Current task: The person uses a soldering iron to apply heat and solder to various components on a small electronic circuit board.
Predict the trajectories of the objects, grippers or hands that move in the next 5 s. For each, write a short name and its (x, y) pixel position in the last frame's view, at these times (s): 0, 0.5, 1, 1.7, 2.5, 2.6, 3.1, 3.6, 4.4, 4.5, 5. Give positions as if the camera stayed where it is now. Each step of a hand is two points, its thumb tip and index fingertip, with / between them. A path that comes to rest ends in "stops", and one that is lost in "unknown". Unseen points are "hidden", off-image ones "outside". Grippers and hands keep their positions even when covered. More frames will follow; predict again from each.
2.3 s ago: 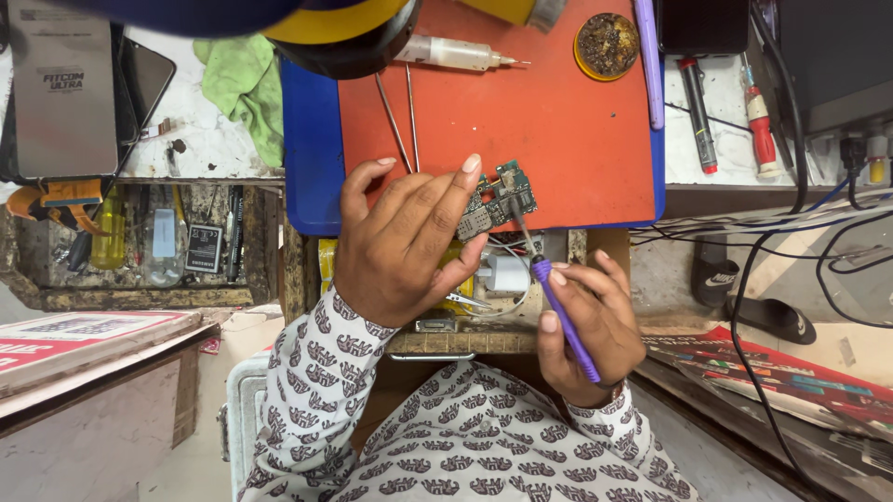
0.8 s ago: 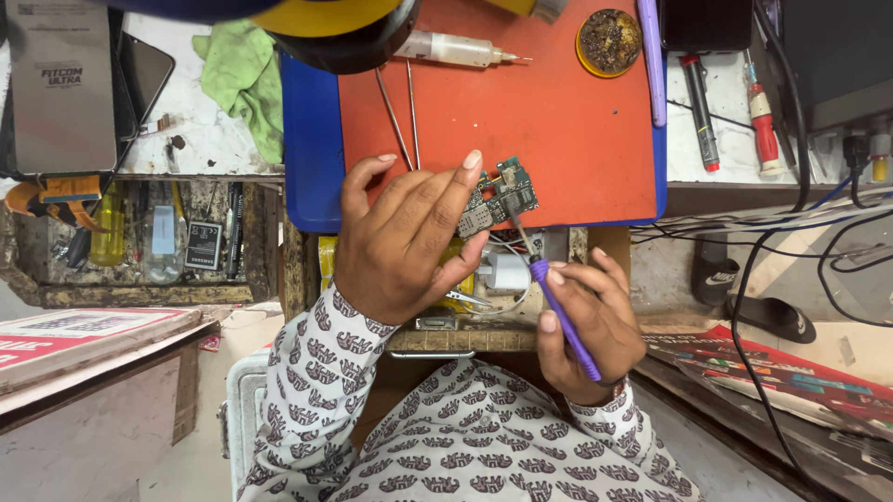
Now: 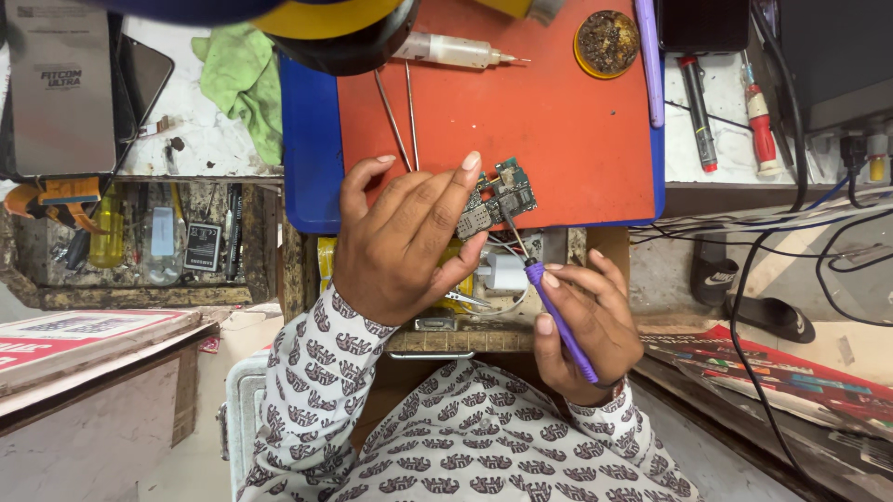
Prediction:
purple-handled soldering iron: (547, 291) (553, 290) (556, 290) (557, 290) (552, 296) (559, 295) (561, 296) (553, 304) (631, 256) (631, 235) (614, 232)
right hand: (549, 305)/(550, 273) (548, 306)/(552, 272) (551, 306)/(553, 273) (554, 307)/(557, 274) (557, 309)/(558, 277) (560, 310)/(561, 278) (559, 312)/(560, 281) (561, 314)/(561, 284) (630, 260)/(622, 237) (631, 236)/(617, 217) (611, 229)/(598, 211)

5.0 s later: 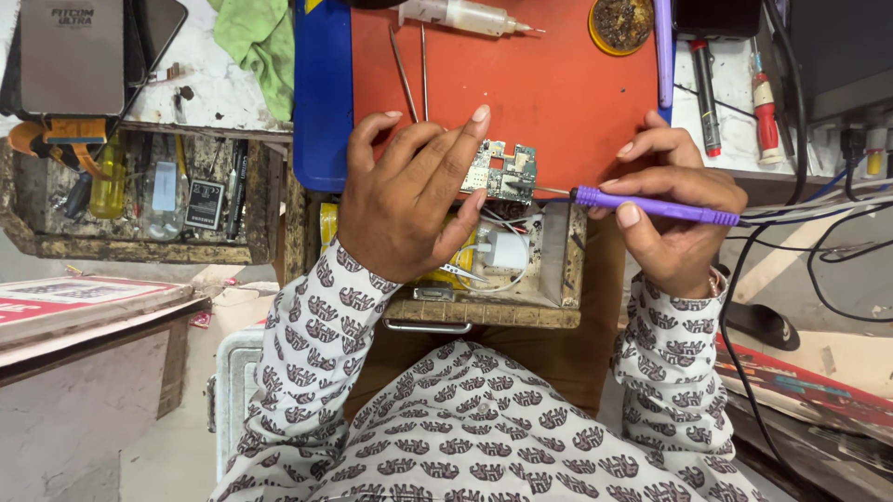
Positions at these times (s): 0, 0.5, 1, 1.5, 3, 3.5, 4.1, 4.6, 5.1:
purple-handled soldering iron: (621, 202) (615, 210) (614, 208) (615, 205) (613, 209) (615, 210) (631, 203) (553, 278) (547, 279)
left hand: (478, 190)/(478, 107) (478, 186)/(481, 108) (478, 187)/(480, 110) (480, 189)/(482, 111) (480, 187)/(477, 109) (479, 187)/(479, 109) (481, 185)/(471, 112) (491, 198)/(473, 116) (468, 209)/(454, 130)
right hand: (618, 198)/(607, 182) (615, 200)/(603, 186) (614, 201)/(604, 187) (614, 200)/(606, 186) (613, 203)/(603, 190) (615, 202)/(605, 191) (639, 203)/(628, 184) (554, 294)/(557, 266) (549, 295)/(550, 266)

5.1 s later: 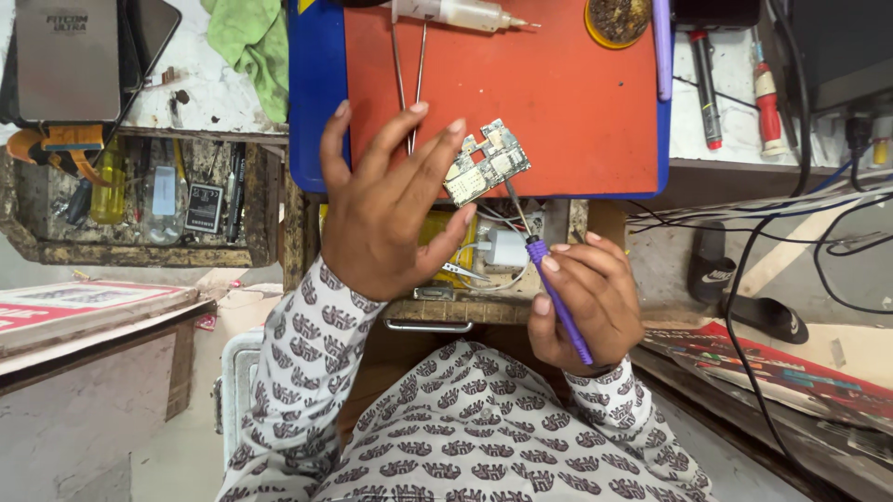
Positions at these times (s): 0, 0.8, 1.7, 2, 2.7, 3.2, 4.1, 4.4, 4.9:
left hand: (466, 203)/(450, 123) (482, 224)/(463, 103) (511, 226)/(477, 122) stops

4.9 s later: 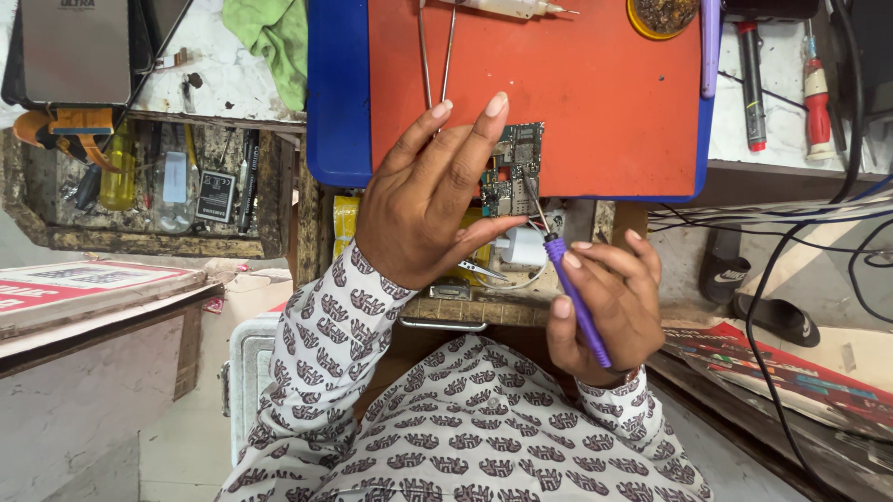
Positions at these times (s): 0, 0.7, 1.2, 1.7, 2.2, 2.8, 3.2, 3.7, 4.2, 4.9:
purple-handled soldering iron: (565, 269) (563, 272) (568, 272) (563, 271) (565, 273) (603, 268) (612, 258) (605, 256) stops
left hand: (522, 227)/(495, 116) (523, 227)/(498, 109) (525, 228)/(499, 107) (527, 227)/(502, 103) (530, 217)/(489, 103) (526, 224)/(515, 99) (531, 228)/(499, 93) (529, 222)/(502, 97) stops
right hand: (566, 288)/(570, 254) (568, 289)/(570, 256) (567, 290)/(569, 258) (563, 292)/(565, 257) (567, 294)/(569, 262) (611, 293)/(619, 261) (616, 286)/(621, 252) (610, 282)/(614, 249) stops

